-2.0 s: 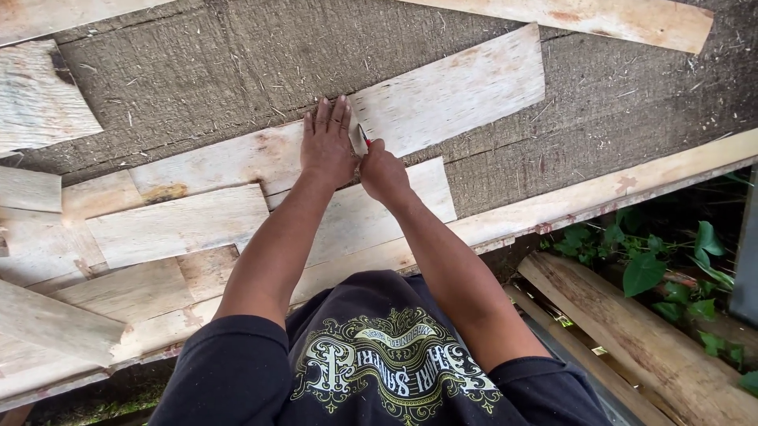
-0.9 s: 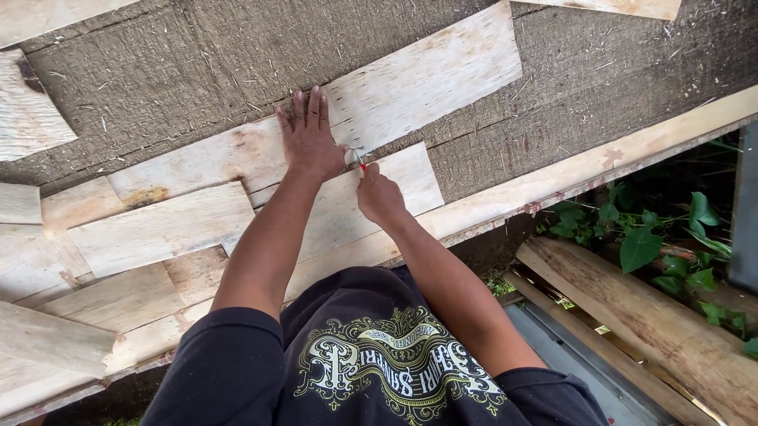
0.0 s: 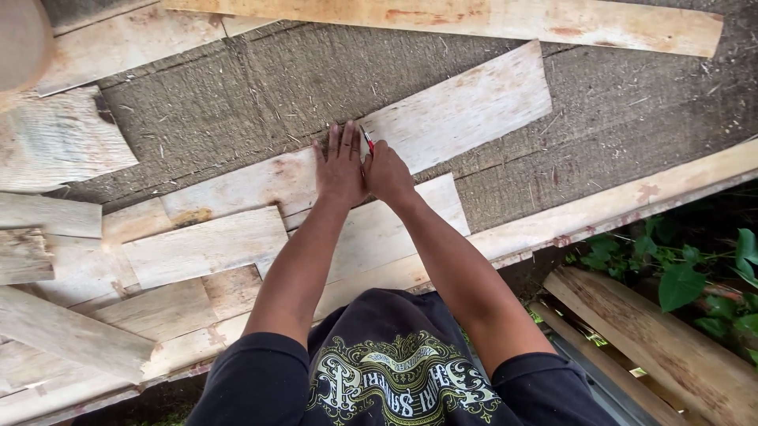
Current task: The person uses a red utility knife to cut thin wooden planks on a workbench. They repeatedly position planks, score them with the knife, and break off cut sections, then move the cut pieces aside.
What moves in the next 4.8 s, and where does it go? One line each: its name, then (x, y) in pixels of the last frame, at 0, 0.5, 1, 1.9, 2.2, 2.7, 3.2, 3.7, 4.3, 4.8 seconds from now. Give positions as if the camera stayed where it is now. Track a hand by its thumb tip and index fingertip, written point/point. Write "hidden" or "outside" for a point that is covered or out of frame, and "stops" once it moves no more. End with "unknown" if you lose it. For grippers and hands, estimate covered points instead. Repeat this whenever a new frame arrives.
red utility knife: (371, 147) (369, 138) (368, 136) (375, 158) (378, 164) (381, 169) (380, 168) (383, 177) (387, 187) (390, 197)
left hand: (369, 163)/(357, 130) (366, 169)/(360, 130) (365, 180)/(357, 130) (370, 171)/(356, 130) (373, 172)/(356, 130) (374, 166)/(357, 129) (370, 182)/(366, 151) stops
right hand: (369, 154)/(375, 157) (368, 148)/(373, 150) (370, 147)/(374, 148) (375, 176)/(381, 175) (376, 177)/(383, 178) (379, 183)/(386, 183) (378, 182)/(386, 181) (380, 193)/(388, 191) (387, 201)/(392, 199) (392, 212)/(396, 211)

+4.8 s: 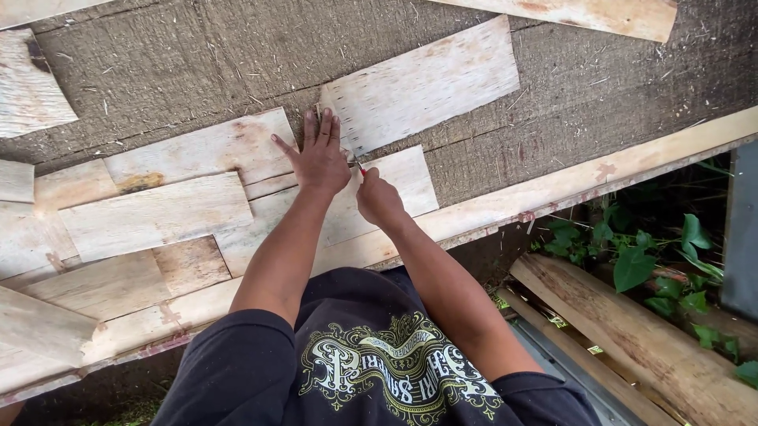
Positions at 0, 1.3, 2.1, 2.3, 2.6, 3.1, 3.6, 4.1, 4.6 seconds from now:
red utility knife: (362, 173) (343, 113) (347, 125) (349, 129) (354, 140) (359, 155) (354, 144) (353, 143) (358, 155)
right hand: (365, 188)/(369, 187) (340, 122)/(347, 125) (347, 135)/(354, 138) (348, 142)/(355, 143) (351, 153)/(361, 156) (358, 170)/(365, 172) (348, 154)/(360, 156) (348, 156)/(358, 159) (358, 170)/(363, 171)

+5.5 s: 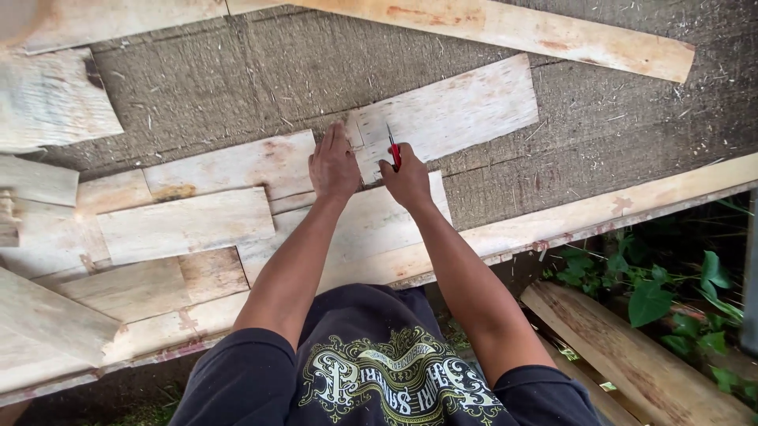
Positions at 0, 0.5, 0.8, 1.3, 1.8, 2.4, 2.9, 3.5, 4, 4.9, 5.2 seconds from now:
red utility knife: (394, 153) (384, 141) (385, 142) (388, 144) (389, 146) (387, 129) (371, 142) (369, 139) (373, 159) (377, 184) (387, 195)
pale speckled thin wooden plank: (445, 116) (445, 116) (445, 116) (445, 116) (452, 112) (452, 97) stops
small pale wood offcut: (365, 166) (365, 166) (365, 166) (365, 166) (372, 161) (366, 140) (359, 143) stops
left hand: (346, 151)/(338, 121) (361, 142)/(344, 112) (350, 141)/(349, 138) (368, 171)/(357, 146) (371, 164)/(362, 157) (361, 127)/(357, 123) (356, 132)/(364, 119) (355, 137)/(363, 116) (356, 143)/(363, 116) (354, 141)/(359, 115) (355, 148)/(351, 123)
right hand: (382, 163)/(390, 155) (378, 153)/(377, 128) (378, 153)/(377, 130) (380, 152)/(382, 132) (380, 152)/(384, 132) (374, 130)/(382, 121) (369, 149)/(372, 151) (366, 149)/(370, 151) (366, 149)/(370, 149) (368, 173)/(373, 173) (376, 175)/(378, 181)

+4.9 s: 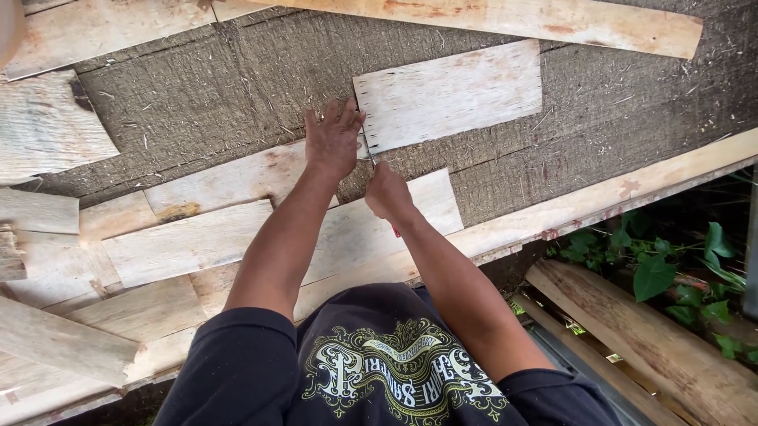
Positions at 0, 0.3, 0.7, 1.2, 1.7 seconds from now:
red utility knife: (383, 189) (394, 201) (389, 181) (395, 200) (476, 294)
small pale wood offcut: (361, 148) (359, 146) (359, 149) (388, 165) (499, 281)
left hand: (356, 148)/(360, 120) (357, 154)/(352, 130) (355, 155)/(353, 146) (386, 173)/(389, 172) (494, 295)/(500, 269)
right hand: (373, 179)/(377, 179) (382, 182)/(383, 187) (378, 171)/(386, 172) (397, 170)/(393, 169) (488, 279)/(490, 277)

